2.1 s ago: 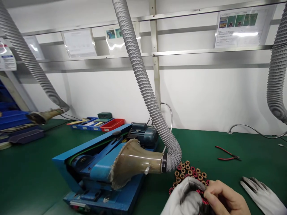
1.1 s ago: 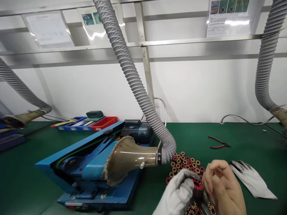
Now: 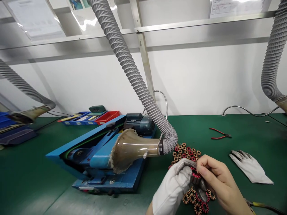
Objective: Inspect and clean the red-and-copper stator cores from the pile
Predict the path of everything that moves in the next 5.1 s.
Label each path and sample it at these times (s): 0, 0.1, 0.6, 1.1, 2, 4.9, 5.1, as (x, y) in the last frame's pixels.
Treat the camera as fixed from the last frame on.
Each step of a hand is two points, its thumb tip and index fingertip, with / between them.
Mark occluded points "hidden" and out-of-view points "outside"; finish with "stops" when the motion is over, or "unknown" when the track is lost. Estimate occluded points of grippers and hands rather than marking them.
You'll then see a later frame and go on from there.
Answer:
red-and-copper stator core: (196, 177) (196, 179) (196, 177) (189, 170) (199, 181) hidden hidden
left hand: (192, 167)/(197, 171) (193, 168)/(197, 171) (192, 168)/(196, 170) (187, 175)/(197, 164) (198, 179)/(197, 170) unknown
right hand: (199, 164)/(201, 181) (199, 164)/(201, 182) (197, 164)/(198, 179) (198, 168)/(197, 179) (206, 169)/(196, 172) (201, 172)/(197, 184) (193, 177)/(189, 181)

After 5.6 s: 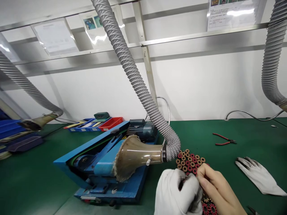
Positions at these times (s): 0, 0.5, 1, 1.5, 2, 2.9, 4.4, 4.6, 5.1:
left hand: (186, 185)/(194, 188) (187, 185)/(194, 190) (185, 184)/(193, 188) (187, 184)/(194, 190) (187, 185)/(194, 190) (185, 185)/(193, 189) (192, 188)/(195, 192) (194, 190)/(194, 194) (190, 183)/(196, 183)
right hand: (201, 173)/(202, 192) (199, 184)/(195, 192) (200, 182)/(198, 182) (200, 173)/(204, 191) (199, 184)/(195, 193) (197, 179)/(195, 186) (198, 184)/(197, 187) (200, 183)/(199, 188) (202, 169)/(208, 190)

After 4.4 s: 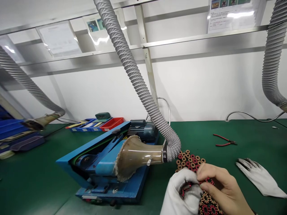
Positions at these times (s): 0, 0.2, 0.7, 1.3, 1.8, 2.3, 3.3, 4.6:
red-and-copper stator core: hidden hidden hidden hidden (195, 168) (191, 174) (191, 171) (195, 178)
left hand: (193, 188)/(195, 192) (194, 190)/(194, 193) (190, 183)/(196, 183) (195, 190)/(197, 196) (193, 176)/(197, 177) (188, 170)/(189, 167) (194, 181)/(191, 174) (195, 191)/(193, 180)
right hand: (198, 184)/(197, 187) (200, 182)/(199, 187) (202, 168)/(208, 189) (201, 179)/(200, 190) (200, 173)/(199, 177) (191, 176)/(190, 168) unknown

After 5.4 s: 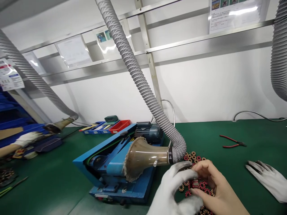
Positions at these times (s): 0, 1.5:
left hand: (195, 203)/(194, 175) (177, 171)/(172, 165)
right hand: (192, 189)/(194, 177) (199, 178)/(201, 175)

